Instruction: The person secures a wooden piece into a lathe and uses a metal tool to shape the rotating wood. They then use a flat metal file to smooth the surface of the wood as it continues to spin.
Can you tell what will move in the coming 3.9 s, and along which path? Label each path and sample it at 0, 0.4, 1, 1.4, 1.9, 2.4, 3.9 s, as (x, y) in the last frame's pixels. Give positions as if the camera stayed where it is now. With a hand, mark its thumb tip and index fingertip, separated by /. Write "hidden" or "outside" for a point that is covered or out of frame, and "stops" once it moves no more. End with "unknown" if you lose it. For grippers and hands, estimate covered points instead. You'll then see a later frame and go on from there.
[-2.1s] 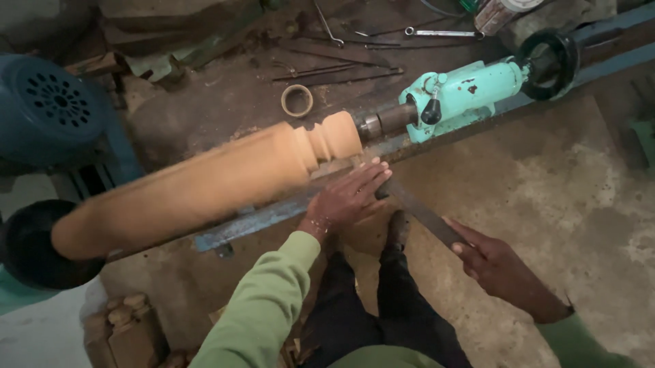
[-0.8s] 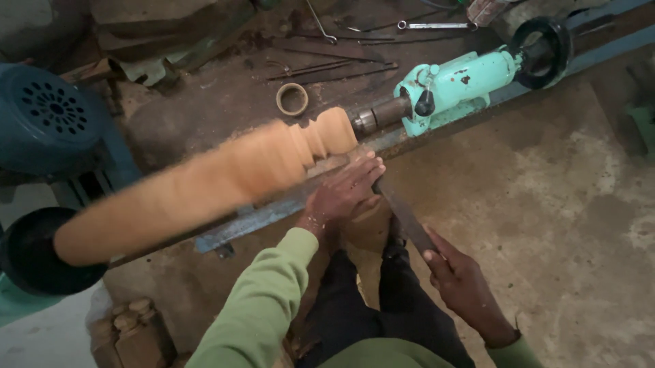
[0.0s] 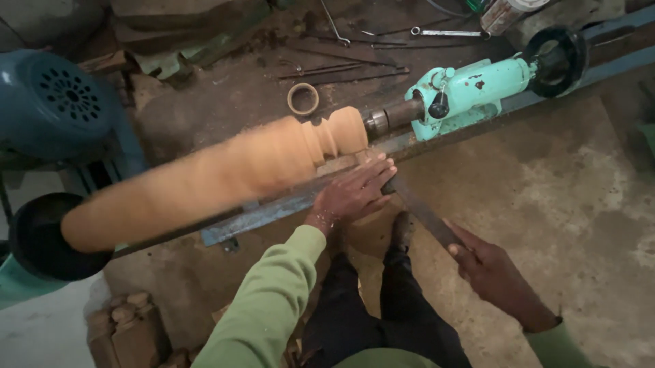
right hand: (450, 245)/(447, 221) (462, 234)/(456, 209) (462, 242)/(456, 219) (446, 251)/(443, 228) (431, 255)/(431, 233) (452, 243)/(448, 223) (439, 256)/(434, 233)

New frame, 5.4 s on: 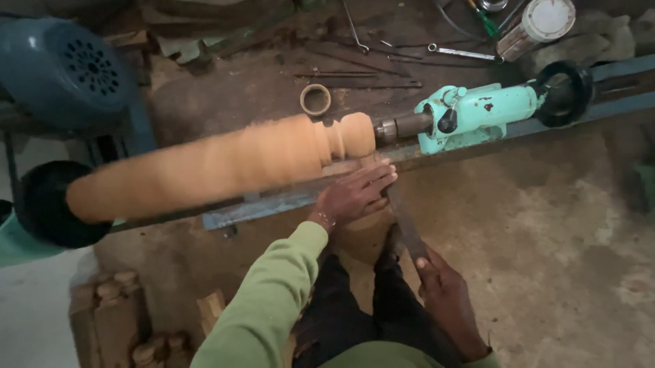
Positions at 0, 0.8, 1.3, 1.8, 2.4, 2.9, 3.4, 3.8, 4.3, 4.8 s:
right hand: (420, 261)/(416, 245) (421, 257)/(418, 241) (423, 251)/(420, 237) (428, 248)/(426, 231) (427, 245)/(425, 229) (428, 247)/(423, 230) (439, 244)/(433, 229) (434, 247)/(429, 234) (422, 255)/(417, 241) (433, 252)/(427, 237)

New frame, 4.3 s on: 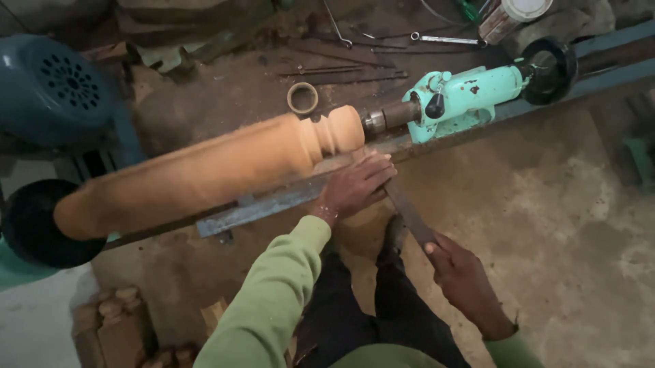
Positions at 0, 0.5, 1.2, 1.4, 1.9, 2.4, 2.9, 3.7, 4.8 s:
right hand: (428, 245)/(422, 231) (439, 241)/(431, 226) (430, 247)/(425, 234) (425, 249)/(420, 235) (420, 248)/(416, 237) (418, 246)/(414, 236) (414, 245)/(413, 237) (421, 241)/(417, 232) (432, 232)/(427, 225)

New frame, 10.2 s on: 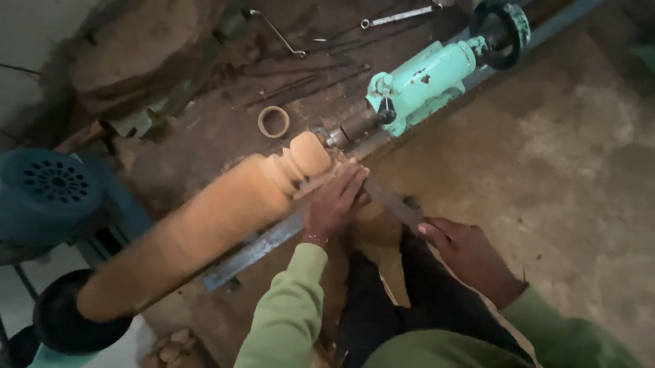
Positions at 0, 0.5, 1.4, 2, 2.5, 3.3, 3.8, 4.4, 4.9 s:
flat metal file: (393, 203) (394, 203) (397, 200) (397, 199) stops
right hand: (426, 230)/(425, 231) (425, 228)/(425, 227) (428, 222)/(428, 219) (430, 220)/(432, 226) (430, 217)/(430, 215) (428, 217)/(428, 217) (432, 207)/(440, 215) (430, 209)/(434, 216) (428, 211)/(435, 222)

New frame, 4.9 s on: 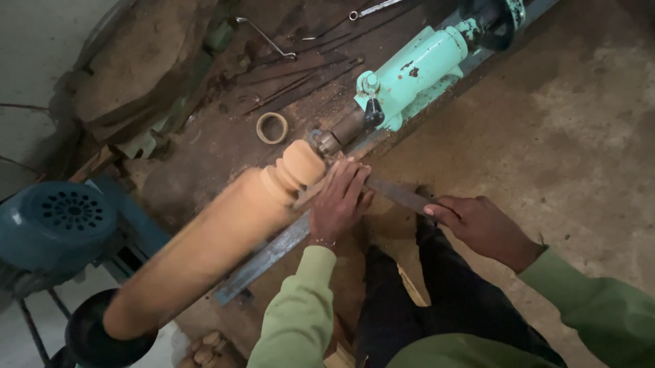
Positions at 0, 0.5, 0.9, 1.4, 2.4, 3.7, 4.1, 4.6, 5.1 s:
right hand: (430, 210)/(439, 220) (431, 214)/(437, 217) (431, 211)/(439, 217) (430, 211)/(436, 215) (429, 212)/(433, 215) (430, 208)/(432, 204) (432, 199)/(439, 197) (430, 199)/(438, 196) (432, 202)/(443, 203)

